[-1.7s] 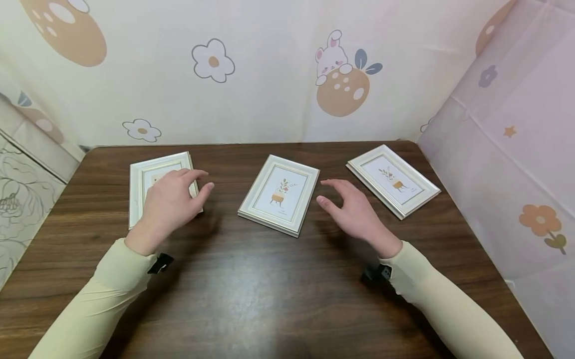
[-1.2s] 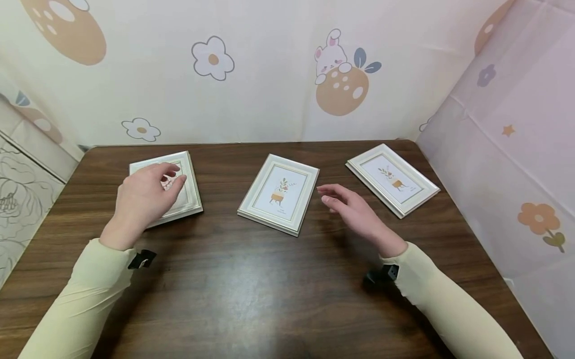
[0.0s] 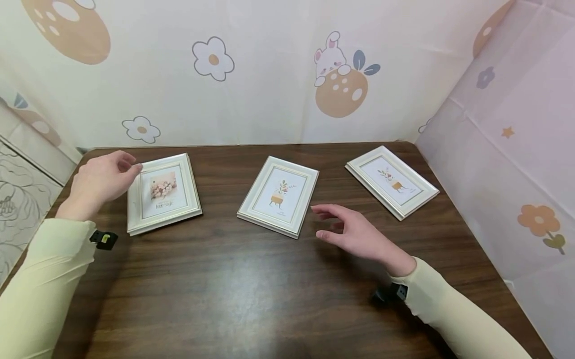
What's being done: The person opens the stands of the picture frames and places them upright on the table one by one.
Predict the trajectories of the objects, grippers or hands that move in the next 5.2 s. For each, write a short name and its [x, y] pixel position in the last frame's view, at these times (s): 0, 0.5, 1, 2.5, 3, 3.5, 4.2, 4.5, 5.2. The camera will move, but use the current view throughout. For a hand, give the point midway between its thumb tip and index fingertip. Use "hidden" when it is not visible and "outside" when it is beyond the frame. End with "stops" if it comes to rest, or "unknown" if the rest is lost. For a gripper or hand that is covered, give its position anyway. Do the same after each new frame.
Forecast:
left hand: [142, 161] [138, 161] [136, 165] [140, 167] [138, 165] [137, 158] [133, 151] [129, 148] [123, 145]
right hand: [324, 222] [330, 211] [338, 198] [334, 206] [334, 212] [338, 209] [341, 207] [342, 203] [347, 191]

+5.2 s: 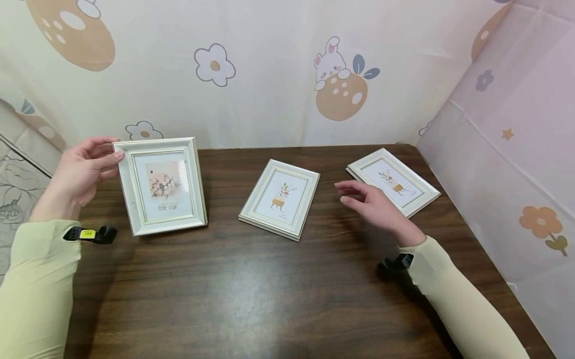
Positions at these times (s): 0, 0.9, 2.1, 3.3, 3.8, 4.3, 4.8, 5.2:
white picture frame with pink bouquet photo: [164, 185] [171, 180] [192, 192] [201, 204] [208, 206] [210, 210] stops
left hand: [127, 148] [129, 138] [164, 139] [187, 142] [195, 144] stops
right hand: [347, 192] [346, 196] [315, 229] [285, 216] [263, 208] [242, 210] [239, 211] [238, 212]

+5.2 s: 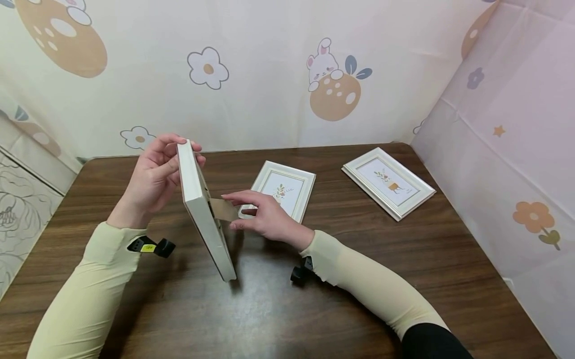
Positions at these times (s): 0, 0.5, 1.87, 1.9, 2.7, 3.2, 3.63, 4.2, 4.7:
white picture frame with pink bouquet photo: [206, 211] [203, 213] [199, 217] [200, 216] [201, 215] [196, 211] [192, 203] [183, 197] [175, 194]
left hand: [191, 149] [191, 150] [193, 156] [193, 156] [192, 154] [182, 152] [166, 150] [146, 148] [132, 149]
right hand: [233, 213] [237, 212] [253, 207] [253, 208] [252, 211] [264, 209] [289, 207] [314, 208] [330, 204]

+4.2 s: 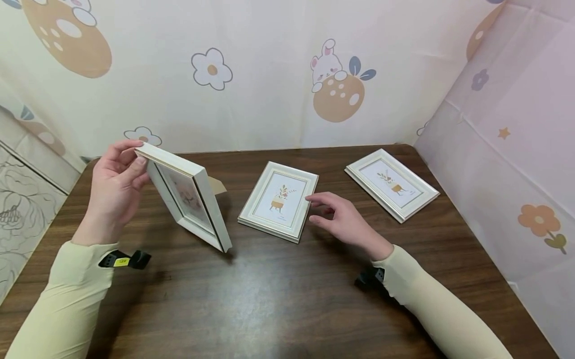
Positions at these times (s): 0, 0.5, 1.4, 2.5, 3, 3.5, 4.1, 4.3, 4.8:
white picture frame with pink bouquet photo: [187, 197] [180, 194] [175, 183] [171, 176] stops
left hand: [150, 148] [137, 149] [127, 149] [125, 149] [123, 153] [113, 149] [174, 160] [205, 167] [248, 169]
right hand: [317, 209] [333, 205] [344, 198] [340, 203] [337, 206] [332, 215] [336, 216] [337, 213] [338, 208]

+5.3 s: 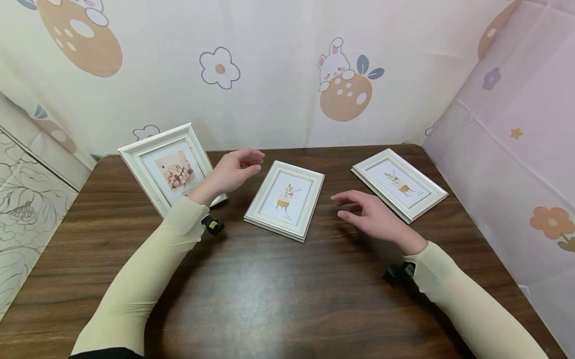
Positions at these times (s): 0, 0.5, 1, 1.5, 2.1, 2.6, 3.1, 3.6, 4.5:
left hand: [270, 162] [280, 161] [283, 158] [286, 165] [285, 171] [285, 171] [287, 168] [284, 164] [277, 161]
right hand: [345, 207] [341, 214] [339, 223] [338, 221] [339, 220] [340, 219] [343, 218] [345, 216] [353, 204]

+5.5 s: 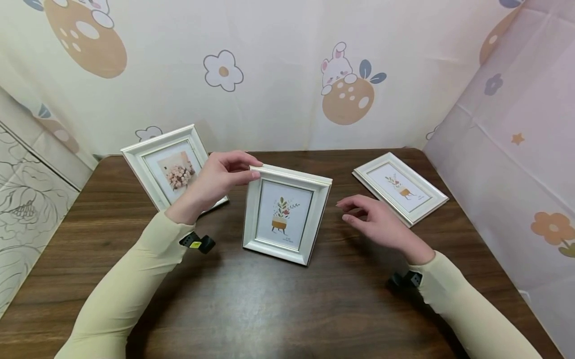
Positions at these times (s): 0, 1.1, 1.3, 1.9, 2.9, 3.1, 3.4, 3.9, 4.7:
white picture frame with orange vase print: [284, 214] [280, 216] [279, 217] [278, 225] [271, 235] [271, 236] [270, 237] stops
left hand: [269, 170] [259, 167] [255, 167] [249, 170] [249, 171] [250, 171] [251, 171] [253, 174] [257, 174]
right hand: [350, 212] [341, 221] [336, 227] [323, 231] [294, 235] [292, 234] [292, 236] [298, 236] [305, 235]

